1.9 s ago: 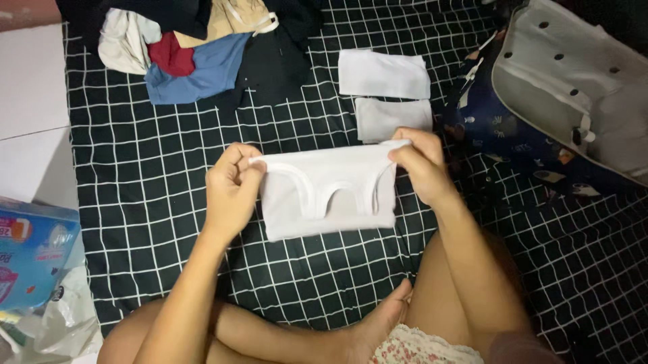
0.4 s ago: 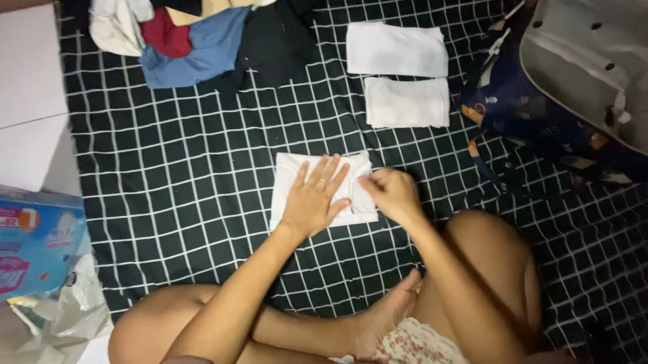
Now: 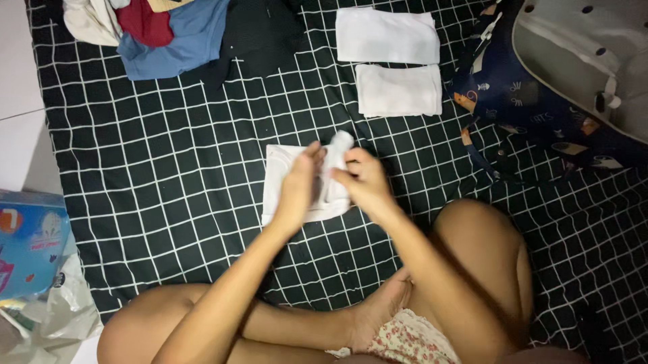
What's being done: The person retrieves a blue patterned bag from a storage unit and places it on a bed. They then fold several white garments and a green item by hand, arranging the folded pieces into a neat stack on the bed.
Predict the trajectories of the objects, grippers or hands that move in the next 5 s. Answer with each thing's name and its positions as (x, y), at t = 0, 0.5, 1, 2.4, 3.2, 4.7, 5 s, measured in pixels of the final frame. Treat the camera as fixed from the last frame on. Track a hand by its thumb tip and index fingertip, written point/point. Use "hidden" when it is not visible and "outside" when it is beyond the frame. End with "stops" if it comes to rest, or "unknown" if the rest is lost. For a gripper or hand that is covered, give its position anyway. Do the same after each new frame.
white tank top: (308, 182) (293, 182) (289, 182) (359, 157) (387, 78) (375, 21) (384, 25)
left hand: (306, 159)/(316, 147) (275, 166)/(292, 161) (273, 173)/(277, 174) (332, 177)/(339, 171) (364, 61)/(335, 61) (355, 6)/outside outside
right hand: (330, 172)/(334, 165) (288, 189)/(299, 155) (259, 210)/(283, 158) (364, 134)/(357, 115) (416, 82)/(426, 51) outside (392, 0)/outside

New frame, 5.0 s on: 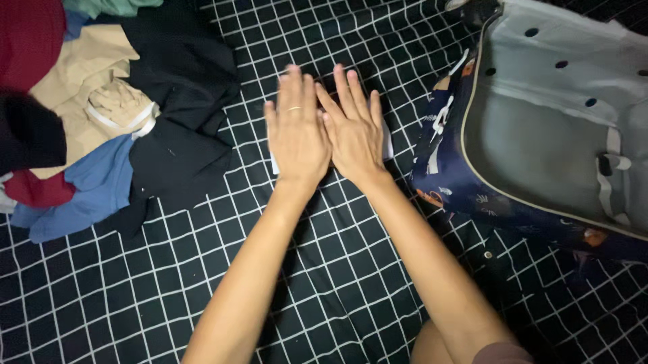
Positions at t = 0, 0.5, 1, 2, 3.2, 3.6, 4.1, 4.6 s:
green underwear: (111, 6) (111, 6) (111, 6) (138, 3) outside outside outside outside
left hand: (318, 118)/(300, 86) (318, 141)/(308, 116) (229, 146)/(212, 117) (115, 82)/(94, 40) outside outside/(231, 332) outside outside/(94, 361)
right hand: (330, 116)/(327, 86) (321, 142)/(326, 122) (231, 146)/(226, 124) (156, 68)/(152, 50) (318, 264)/(301, 252) (245, 350)/(248, 335) (277, 309)/(268, 315) (394, 218)/(393, 205)

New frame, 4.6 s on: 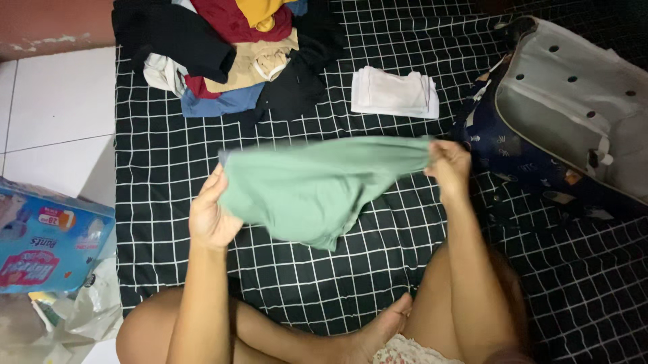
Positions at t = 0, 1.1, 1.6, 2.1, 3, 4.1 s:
green underwear: (319, 187) (391, 172) (301, 159) (317, 198) (348, 193) (334, 158)
left hand: (230, 179)/(241, 156) (354, 169)/(342, 160) (250, 132)/(277, 119) (213, 128)/(250, 139) (299, 282)/(275, 264) (246, 174)/(240, 160)
right hand: (432, 141)/(432, 136) (409, 168)/(386, 135) (359, 166)/(342, 169) (367, 190)/(357, 200) (411, 137)/(407, 124) (459, 88)/(442, 88)

